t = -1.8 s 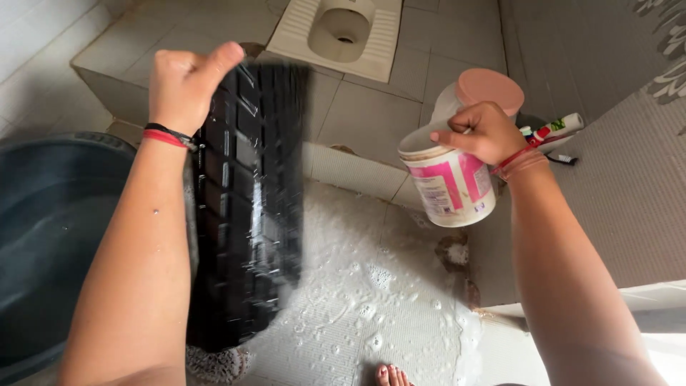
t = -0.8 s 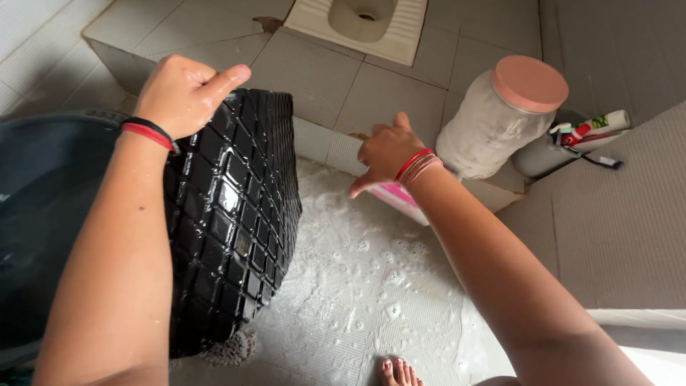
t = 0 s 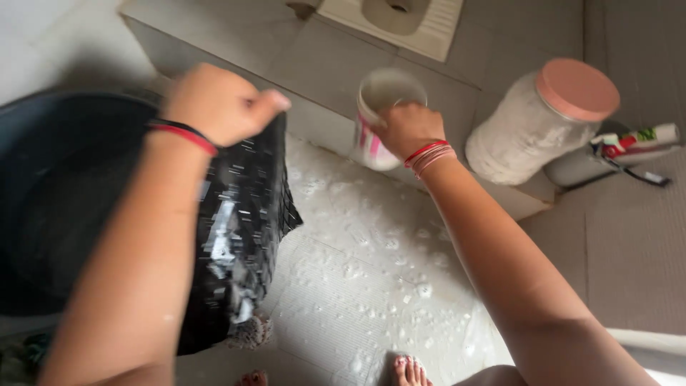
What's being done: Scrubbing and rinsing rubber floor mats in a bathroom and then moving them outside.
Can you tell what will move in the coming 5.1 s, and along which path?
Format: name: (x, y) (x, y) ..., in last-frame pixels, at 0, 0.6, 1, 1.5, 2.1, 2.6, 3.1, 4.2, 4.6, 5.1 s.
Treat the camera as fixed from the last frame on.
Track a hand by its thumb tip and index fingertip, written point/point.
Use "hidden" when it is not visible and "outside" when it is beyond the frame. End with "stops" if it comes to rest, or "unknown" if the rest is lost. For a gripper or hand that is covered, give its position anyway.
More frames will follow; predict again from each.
black rubber mat with green backing: (234, 231) (257, 242) (245, 230) (250, 195) (434, 208) hidden hidden hidden hidden outside
white and pink plastic tub: (386, 118) (15, 164) stops
left hand: (282, 105)/(241, 115) (283, 133)/(270, 125) (271, 128)/(256, 124) (266, 133)/(252, 147) outside unknown
right hand: (368, 137)/(388, 131) (117, 79)/(125, 54) (292, 97)/(302, 134) (332, 208)/(324, 240) (513, 207)/(420, 262) unknown

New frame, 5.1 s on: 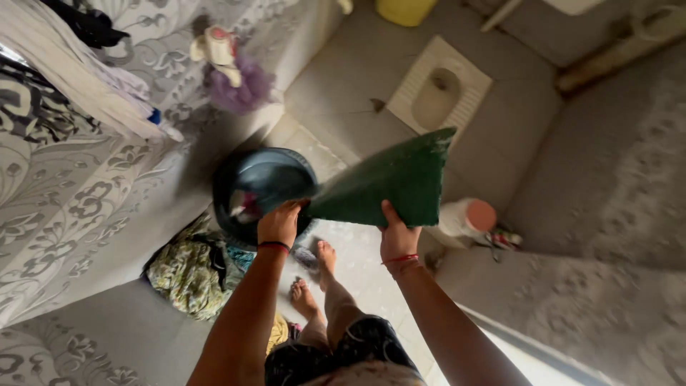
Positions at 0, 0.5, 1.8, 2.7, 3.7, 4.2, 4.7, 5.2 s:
black rubber mat with green backing: (381, 184) (374, 131) (319, 209) (304, 198) (351, 206) (330, 208) (333, 203) (313, 208)
white and pink plastic tub: (244, 205) (244, 205) (245, 198) (244, 193) (292, 192) (263, 190) (293, 194) (270, 200)
left hand: (295, 211)/(308, 200) (293, 183)/(300, 159) (259, 208)/(257, 206) (265, 196)/(270, 195) (318, 227)/(317, 223) (284, 189)/(283, 187) (286, 196)/(290, 191) (271, 193)/(273, 186)
right hand: (386, 202)/(405, 189) (374, 169)/(381, 154) (360, 218)/(363, 210) (298, 217)/(300, 213) (353, 240)/(354, 236) (362, 232)/(365, 220) (349, 232)/(353, 220) (336, 235)/(341, 226)

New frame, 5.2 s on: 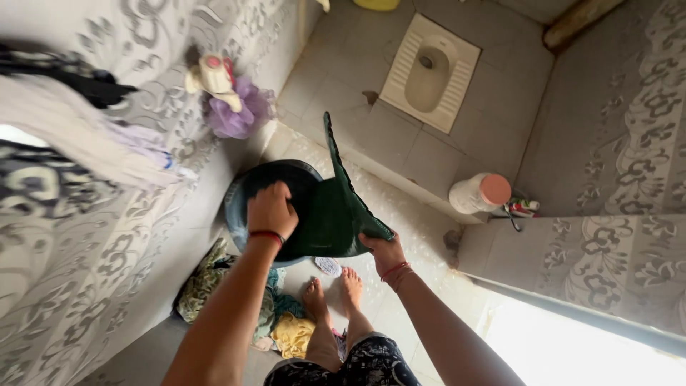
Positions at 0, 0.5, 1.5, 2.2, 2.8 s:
black rubber mat with green backing: (332, 212) (337, 213) (381, 237) (479, 317) outside
white and pink plastic tub: (291, 214) (270, 225) (270, 225) hidden hidden
left hand: (291, 206)/(291, 199) (356, 192)/(320, 176) (351, 257)/(377, 237) (476, 305)/(459, 269) outside
right hand: (361, 234)/(363, 225) (348, 245)/(349, 231) (394, 256)/(393, 232) (538, 325)/(542, 299) outside

